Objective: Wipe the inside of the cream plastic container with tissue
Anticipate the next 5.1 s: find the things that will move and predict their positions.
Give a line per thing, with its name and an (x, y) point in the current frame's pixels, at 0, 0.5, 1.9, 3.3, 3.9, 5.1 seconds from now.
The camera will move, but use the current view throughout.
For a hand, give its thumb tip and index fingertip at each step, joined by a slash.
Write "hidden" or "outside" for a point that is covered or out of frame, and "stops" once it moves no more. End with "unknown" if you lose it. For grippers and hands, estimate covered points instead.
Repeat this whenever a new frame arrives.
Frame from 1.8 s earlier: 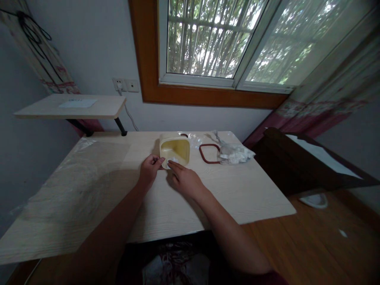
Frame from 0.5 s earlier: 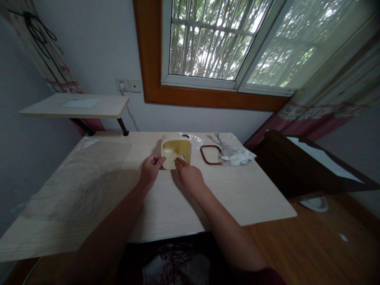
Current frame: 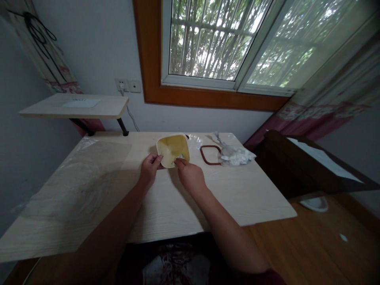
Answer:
small white tissue wad: (179, 158) (181, 156) (181, 150) (180, 156) (175, 159) (177, 159)
right hand: (181, 168)/(176, 161) (183, 165)/(179, 160) (186, 166)/(181, 157) (179, 173)/(178, 162) (171, 176)/(171, 161) (175, 172)/(175, 159)

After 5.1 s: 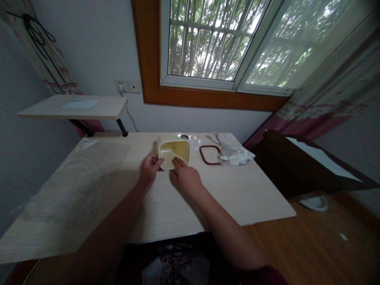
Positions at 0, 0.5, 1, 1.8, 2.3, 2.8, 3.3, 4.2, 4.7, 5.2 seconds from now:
small white tissue wad: (176, 159) (172, 160) (164, 166) (178, 159) (164, 165) (173, 162) (177, 159) (166, 163) stops
right hand: (175, 172)/(174, 160) (171, 173)/(170, 161) (165, 179)/(165, 162) (176, 173)/(177, 161) (167, 177)/(164, 163) (175, 175)/(172, 162) (178, 173)/(176, 161) (169, 177)/(167, 165) (171, 175)/(164, 165) (173, 169)/(170, 166)

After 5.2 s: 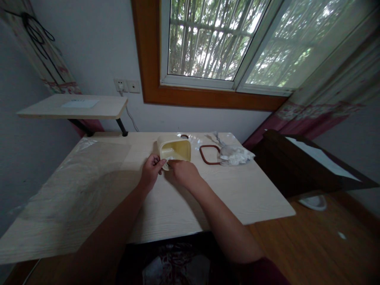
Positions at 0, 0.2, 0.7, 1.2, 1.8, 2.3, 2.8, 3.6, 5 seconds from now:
small white tissue wad: (167, 162) (173, 160) (177, 159) (170, 161) (168, 159) (169, 154) (169, 153) (171, 151) (168, 163)
right hand: (173, 169)/(170, 166) (177, 167)/(175, 167) (180, 168)/(178, 167) (174, 170)/(172, 169) (170, 163)/(171, 165) (169, 160)/(170, 160) (169, 158)/(172, 159) (168, 158)/(171, 159) (176, 172)/(168, 168)

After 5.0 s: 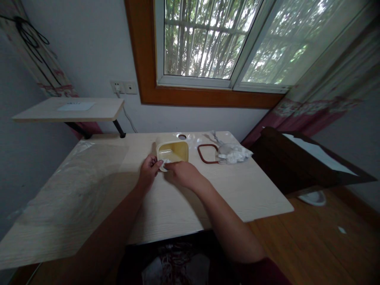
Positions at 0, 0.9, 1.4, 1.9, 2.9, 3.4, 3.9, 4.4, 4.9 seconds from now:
small white tissue wad: (165, 163) (169, 162) (163, 165) (168, 164) (176, 159) (165, 163) (164, 166) (169, 164) (179, 160)
right hand: (173, 172)/(165, 169) (175, 176)/(167, 164) (170, 181)/(161, 165) (176, 180)/(168, 167) (180, 173)/(174, 161) (170, 180)/(163, 166) (169, 184)/(162, 167) (174, 179)/(168, 166) (184, 171)/(179, 163)

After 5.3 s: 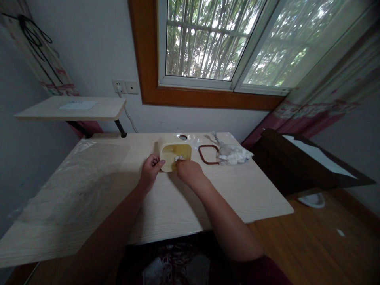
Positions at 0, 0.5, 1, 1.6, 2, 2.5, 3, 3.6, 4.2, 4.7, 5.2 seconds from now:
small white tissue wad: (179, 158) (174, 155) (170, 152) (167, 152) (164, 159) (167, 163) (178, 159) (162, 166) (163, 165) (173, 160) (177, 159)
right hand: (181, 167)/(180, 168) (173, 163)/(174, 162) (167, 160)/(171, 160) (163, 161)/(165, 160) (163, 164)/(164, 164) (176, 174)/(167, 167) (184, 173)/(178, 162) (167, 182)/(161, 164) (168, 183)/(162, 166) (176, 175)/(173, 163) (180, 173)/(177, 161)

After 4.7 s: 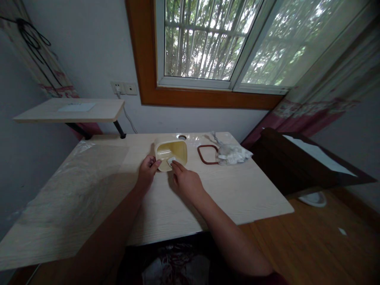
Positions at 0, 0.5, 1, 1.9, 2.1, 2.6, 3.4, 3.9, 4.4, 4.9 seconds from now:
small white tissue wad: (172, 161) (176, 159) (175, 159) (177, 153) (176, 152) (176, 152) (169, 158) (162, 164) (174, 158) (162, 166)
left hand: (161, 160)/(155, 164) (162, 161)/(156, 164) (159, 159)/(155, 162) (158, 157)/(157, 158) (154, 156)/(149, 155) (153, 156)/(148, 157) (157, 158)/(152, 163) (160, 160)/(154, 164) stops
right hand: (175, 176)/(172, 164) (178, 173)/(176, 162) (179, 170)/(173, 162) (180, 162)/(174, 157) (180, 159)/(175, 155) (180, 160)/(173, 157) (173, 171)/(168, 163) (166, 176)/(163, 165) (173, 172)/(172, 160) (165, 176)/(161, 163)

